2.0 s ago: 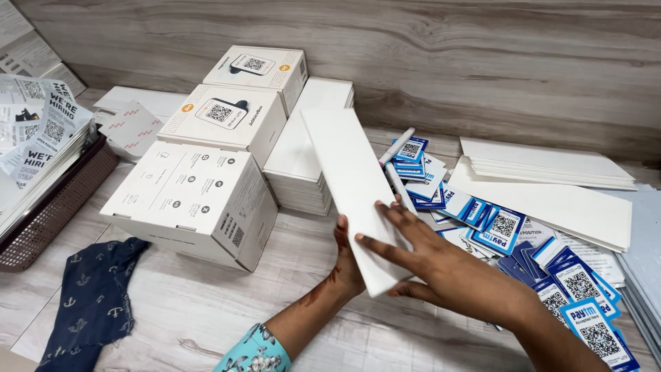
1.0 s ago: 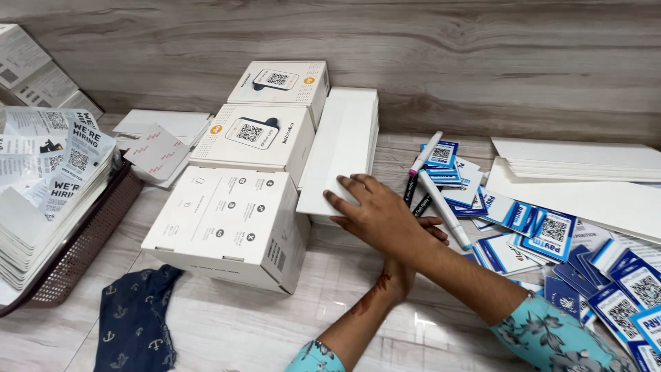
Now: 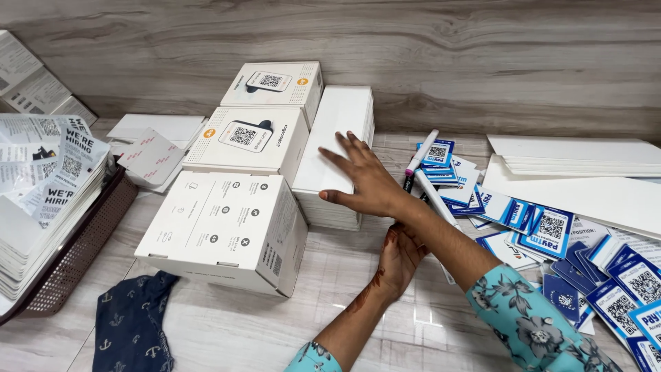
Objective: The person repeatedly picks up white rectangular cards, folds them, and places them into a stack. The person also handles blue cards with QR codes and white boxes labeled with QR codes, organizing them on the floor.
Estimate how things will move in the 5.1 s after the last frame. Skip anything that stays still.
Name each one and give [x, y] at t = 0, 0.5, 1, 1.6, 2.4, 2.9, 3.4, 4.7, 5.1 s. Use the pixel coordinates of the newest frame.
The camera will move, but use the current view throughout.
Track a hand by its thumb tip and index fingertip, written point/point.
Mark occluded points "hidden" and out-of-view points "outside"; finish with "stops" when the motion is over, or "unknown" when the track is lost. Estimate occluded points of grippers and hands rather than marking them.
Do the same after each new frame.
bunch of long white cards: [576, 152] [576, 152] [576, 152] [576, 152] [576, 152] [576, 152] [576, 152] [581, 150] [607, 135]
left hand: [398, 219]/[421, 216] [390, 221]/[418, 214] [388, 221]/[424, 219] [395, 219]/[422, 218] [455, 256]/[458, 247] [444, 170]/[440, 151] [520, 170]/[528, 156] [515, 153]/[510, 151] [545, 125]/[547, 120]
right hand: [323, 198]/[323, 150] [332, 188]/[355, 130] [343, 167]/[377, 146] [405, 225]/[403, 188] [575, 285]/[575, 269] [571, 284]/[571, 265] [573, 283]/[572, 264] [578, 281]/[575, 264] [584, 282]/[582, 265]

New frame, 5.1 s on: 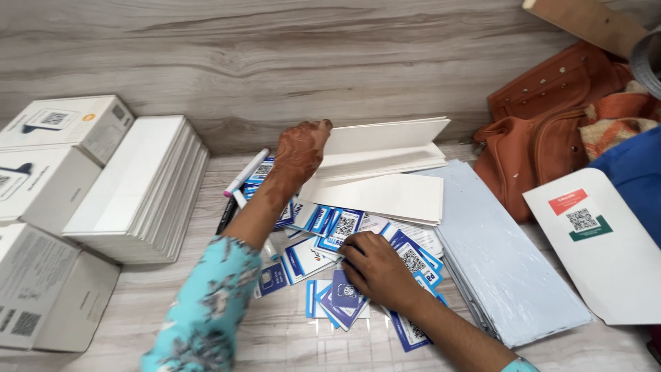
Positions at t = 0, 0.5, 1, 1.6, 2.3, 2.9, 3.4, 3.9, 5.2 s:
bunch of long white cards: [375, 137] [367, 199] [268, 224] [252, 234] [249, 235] [165, 226] [144, 220] [117, 203] [110, 168]
left hand: [320, 134]/[323, 129] [270, 240]/[285, 235] [253, 338]/[240, 243] [247, 327]/[238, 241] [250, 323]/[245, 247] [155, 283]/[229, 247] [107, 253]/[197, 228] [184, 244]/[214, 237] [188, 241]/[230, 237]
right hand: [343, 267]/[341, 252] [348, 300]/[361, 210] [205, 299]/[213, 218] [203, 308]/[211, 233] [197, 307]/[209, 240] [199, 274]/[193, 252] [184, 284]/[160, 274] [142, 272]/[115, 263] [110, 235]/[115, 214]

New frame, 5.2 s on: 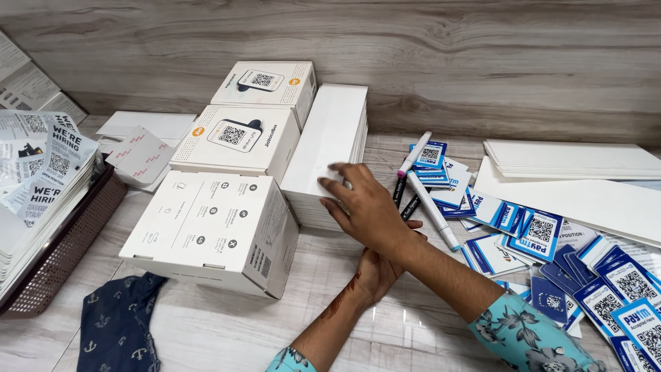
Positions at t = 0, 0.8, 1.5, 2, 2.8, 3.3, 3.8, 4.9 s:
bunch of long white cards: [570, 159] [570, 159] [570, 159] [570, 159] [570, 159] [570, 159] [576, 162] [561, 124]
left hand: [380, 220]/[415, 222] [372, 220]/[410, 219] [366, 220]/[413, 222] [376, 217]/[417, 225] [364, 217]/[408, 222] [379, 225]/[412, 226] [486, 262]/[485, 258] [478, 252]/[477, 239]
right hand: [320, 202]/[322, 183] [312, 200]/[358, 144] [309, 199]/[353, 142] [339, 134]/[367, 114] [343, 231]/[351, 186] [509, 194]/[504, 179] [540, 175]/[547, 156] [572, 123]/[573, 96]

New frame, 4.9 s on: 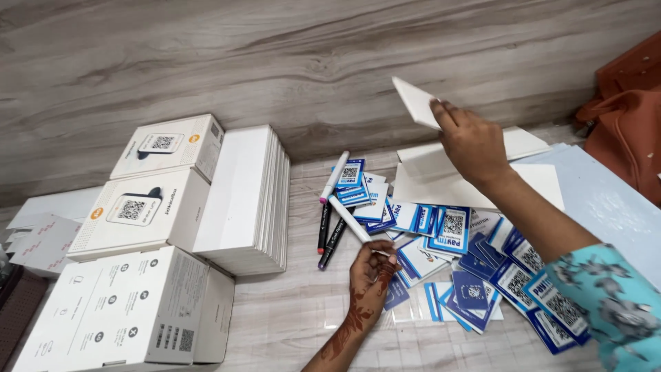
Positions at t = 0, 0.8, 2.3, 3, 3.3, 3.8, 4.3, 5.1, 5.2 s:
bunch of long white cards: [446, 122] [403, 246] [423, 225] [353, 215] [327, 216] [311, 214] [272, 221] [238, 200] [238, 196]
left hand: [396, 257]/[395, 244] [447, 329]/[397, 241] [439, 318]/[402, 238] [381, 289]/[391, 238] [318, 262]/[377, 226] [292, 250]/[356, 210] [282, 243]/[328, 211] [333, 230]/[363, 227] [334, 229]/[365, 227]
right hand: [445, 124]/[437, 102] [431, 336]/[451, 225] [420, 306]/[412, 226] [407, 302]/[391, 232] [387, 297]/[363, 286] [372, 275]/[347, 271] [328, 253]/[278, 266] [249, 266]/[240, 247] [243, 265]/[241, 241]

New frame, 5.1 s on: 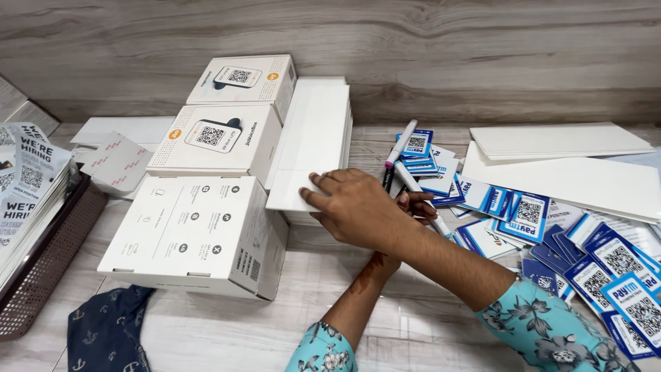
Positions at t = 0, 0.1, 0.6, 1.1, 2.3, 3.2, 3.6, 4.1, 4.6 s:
bunch of long white cards: [558, 141] [558, 141] [558, 141] [558, 141] [558, 141] [560, 142] [563, 142] [481, 175] [396, 209]
left hand: [401, 193]/[430, 196] [402, 193]/[431, 197] [404, 192]/[433, 197] [404, 191]/[432, 195] [424, 206]/[430, 197] [439, 219]/[444, 214] [439, 220]/[446, 214] [474, 250]/[458, 206] [387, 224]/[405, 207]
right hand: [315, 214]/[307, 193] [310, 211]/[309, 187] [306, 198]/[310, 173] [304, 194]/[338, 141] [429, 185]/[424, 158] [481, 163]/[496, 143] [486, 153]/[500, 140] [476, 220]/[461, 199] [440, 278]/[437, 230]

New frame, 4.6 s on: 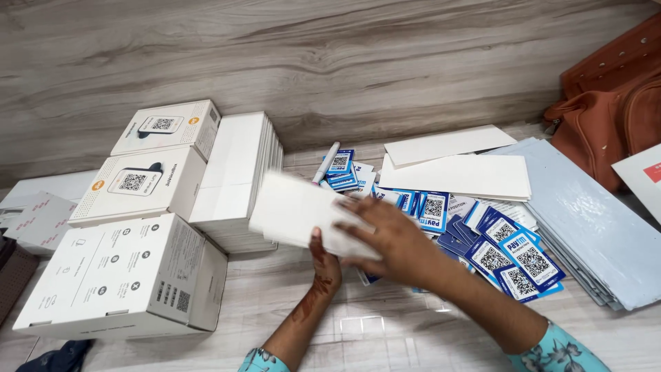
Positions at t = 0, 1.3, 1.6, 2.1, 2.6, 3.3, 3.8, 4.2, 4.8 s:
bunch of long white cards: [317, 216] [393, 221] [393, 213] [457, 133] [382, 183] [357, 214] [360, 197] [354, 191] [353, 202]
single long white card: hidden [381, 268] [382, 266] [382, 241] [388, 261] stops
left hand: [313, 232]/[332, 215] [344, 218]/[331, 201] [347, 214]/[333, 198] [349, 220]/[316, 197] [335, 224]/[331, 196] [356, 239]/[346, 223] [356, 234]/[348, 226] [352, 230]/[344, 224] [318, 214]/[337, 208]
right hand: [342, 266]/[333, 225] [394, 201]/[391, 196] [396, 195]/[395, 182] [478, 136]/[481, 130] [403, 196]/[406, 180] [382, 228]/[384, 213] [382, 222]/[382, 210] [379, 220]/[379, 206] [374, 199]/[370, 192]

